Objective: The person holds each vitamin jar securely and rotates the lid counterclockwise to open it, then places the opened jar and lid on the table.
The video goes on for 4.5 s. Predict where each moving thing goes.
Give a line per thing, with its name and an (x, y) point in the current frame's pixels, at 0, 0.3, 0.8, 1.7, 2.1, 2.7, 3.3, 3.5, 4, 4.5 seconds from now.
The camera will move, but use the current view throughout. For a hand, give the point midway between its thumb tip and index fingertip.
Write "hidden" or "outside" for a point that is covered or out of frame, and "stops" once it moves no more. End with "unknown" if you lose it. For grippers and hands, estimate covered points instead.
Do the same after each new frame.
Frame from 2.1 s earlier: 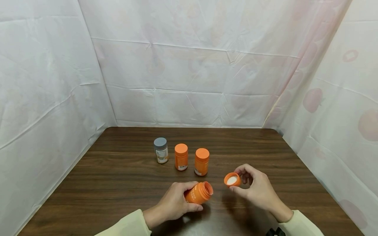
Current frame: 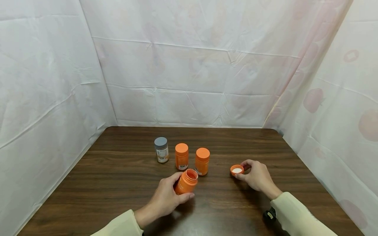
open orange vitamin jar: (187, 182) (185, 181) (183, 179) (172, 172) (167, 168) (160, 164) (151, 161) (149, 160) (144, 158) (138, 157)
left hand: (191, 186) (189, 185) (187, 182) (174, 174) (168, 170) (160, 166) (151, 163) (148, 162) (142, 159) (136, 157)
right hand: (238, 173) (239, 174) (240, 176) (232, 171) (228, 175) (223, 181) (220, 187) (220, 188) (220, 192) (219, 195)

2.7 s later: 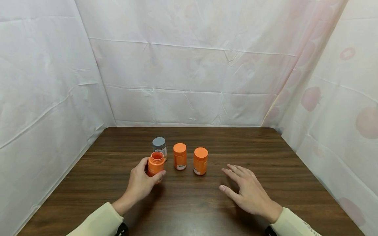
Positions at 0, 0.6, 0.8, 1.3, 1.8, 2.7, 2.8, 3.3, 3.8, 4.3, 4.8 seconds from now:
open orange vitamin jar: (156, 165) (148, 161) (146, 160) (140, 159) (135, 157) (131, 159) (131, 159) stops
left hand: (158, 166) (149, 163) (146, 162) (140, 159) (134, 158) (131, 159) (131, 159) (130, 160) (131, 150) (140, 145) (151, 146)
right hand: (221, 180) (218, 186) (218, 188) (218, 191) (217, 194) stops

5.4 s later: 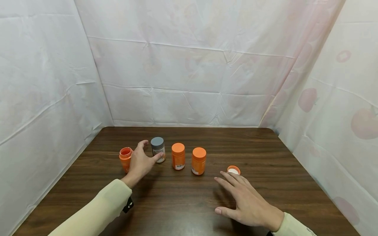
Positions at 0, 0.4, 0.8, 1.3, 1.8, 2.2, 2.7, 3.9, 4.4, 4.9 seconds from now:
grey-lidded vitamin jar: (158, 149) (158, 149) (158, 150) (158, 150) (157, 151) (156, 154) (157, 159) (166, 172) (171, 176) (176, 179)
left hand: (152, 148) (152, 149) (154, 149) (154, 148) (154, 149) (153, 151) (155, 157) (167, 169) (172, 173) (177, 177)

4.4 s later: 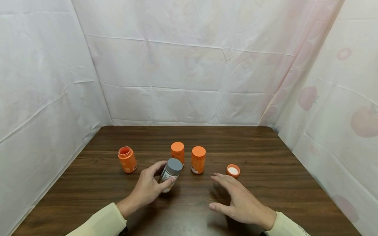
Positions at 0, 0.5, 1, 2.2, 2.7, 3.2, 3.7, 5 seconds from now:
grey-lidded vitamin jar: (171, 175) (175, 178) (179, 181) (192, 187) (196, 189) stops
left hand: (171, 172) (176, 177) (180, 181) (193, 188) (199, 192) (200, 194) stops
right hand: (210, 193) (208, 192) (207, 191) (204, 190) (203, 190) (202, 190) stops

